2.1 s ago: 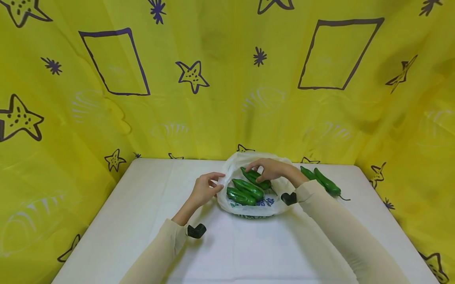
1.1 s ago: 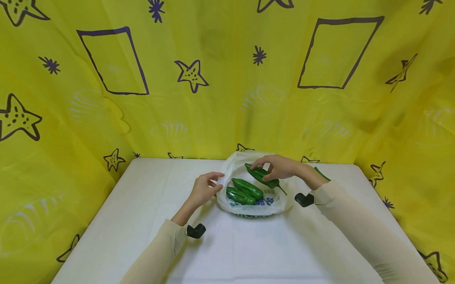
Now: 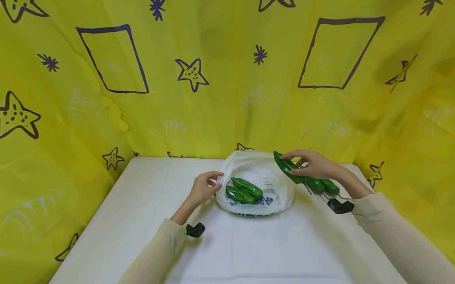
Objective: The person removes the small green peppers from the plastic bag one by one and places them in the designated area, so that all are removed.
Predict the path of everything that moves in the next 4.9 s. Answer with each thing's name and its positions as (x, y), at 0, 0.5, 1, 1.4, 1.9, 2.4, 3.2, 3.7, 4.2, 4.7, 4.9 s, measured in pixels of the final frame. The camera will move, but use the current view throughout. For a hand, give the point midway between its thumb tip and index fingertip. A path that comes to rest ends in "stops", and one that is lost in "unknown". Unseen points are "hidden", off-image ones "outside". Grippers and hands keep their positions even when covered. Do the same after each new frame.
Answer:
green pepper: (288, 168) (307, 167) (323, 170) (335, 173) (342, 176) (343, 179) (342, 185) stops
right hand: (290, 167) (310, 167) (326, 169) (337, 171) (344, 174) (344, 176) (343, 182) stops

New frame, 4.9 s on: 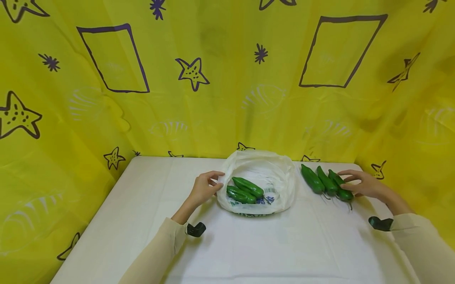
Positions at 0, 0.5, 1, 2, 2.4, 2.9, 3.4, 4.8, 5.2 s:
right hand: (344, 182) (344, 174) (339, 166) (327, 159) (317, 157) (303, 155) (289, 156) (256, 175) (252, 179)

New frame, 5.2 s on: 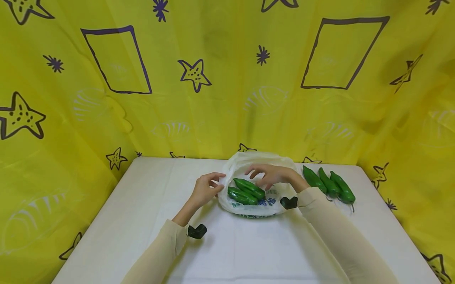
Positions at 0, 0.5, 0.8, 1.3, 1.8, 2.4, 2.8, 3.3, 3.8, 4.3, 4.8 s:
green pepper: (250, 189) (250, 189) (250, 188) (249, 188) (249, 187) (251, 185) (255, 182) (258, 176) (265, 171) (279, 171) (293, 175)
right hand: (254, 180) (251, 187) (252, 188) (251, 189) (249, 189) (252, 186) (255, 183) (258, 177) (265, 172) (280, 172) (295, 177)

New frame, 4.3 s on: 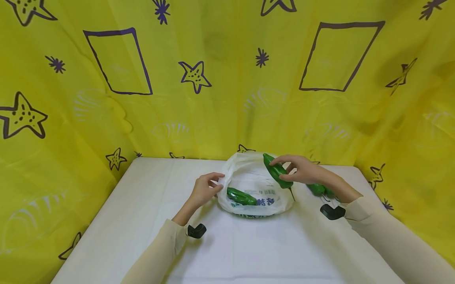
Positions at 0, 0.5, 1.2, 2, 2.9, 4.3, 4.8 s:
green pepper: (278, 171) (292, 176) (310, 186) (320, 203) (331, 219) stops
right hand: (279, 173) (294, 178) (312, 188) (322, 203) (333, 218) stops

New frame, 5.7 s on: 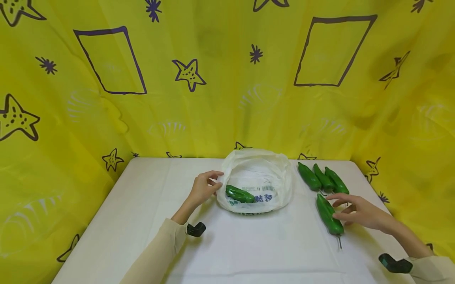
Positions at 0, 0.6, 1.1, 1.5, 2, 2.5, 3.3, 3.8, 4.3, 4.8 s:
right hand: (334, 208) (334, 202) (332, 196) (329, 192) (319, 188) (302, 181) (282, 174) (270, 173) (255, 174) (247, 177)

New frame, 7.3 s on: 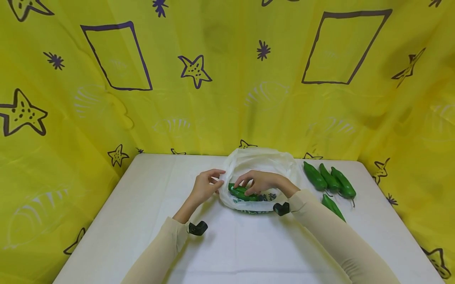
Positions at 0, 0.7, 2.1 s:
green pepper: (243, 192) (249, 187) (261, 160)
right hand: (243, 193) (249, 187) (264, 161)

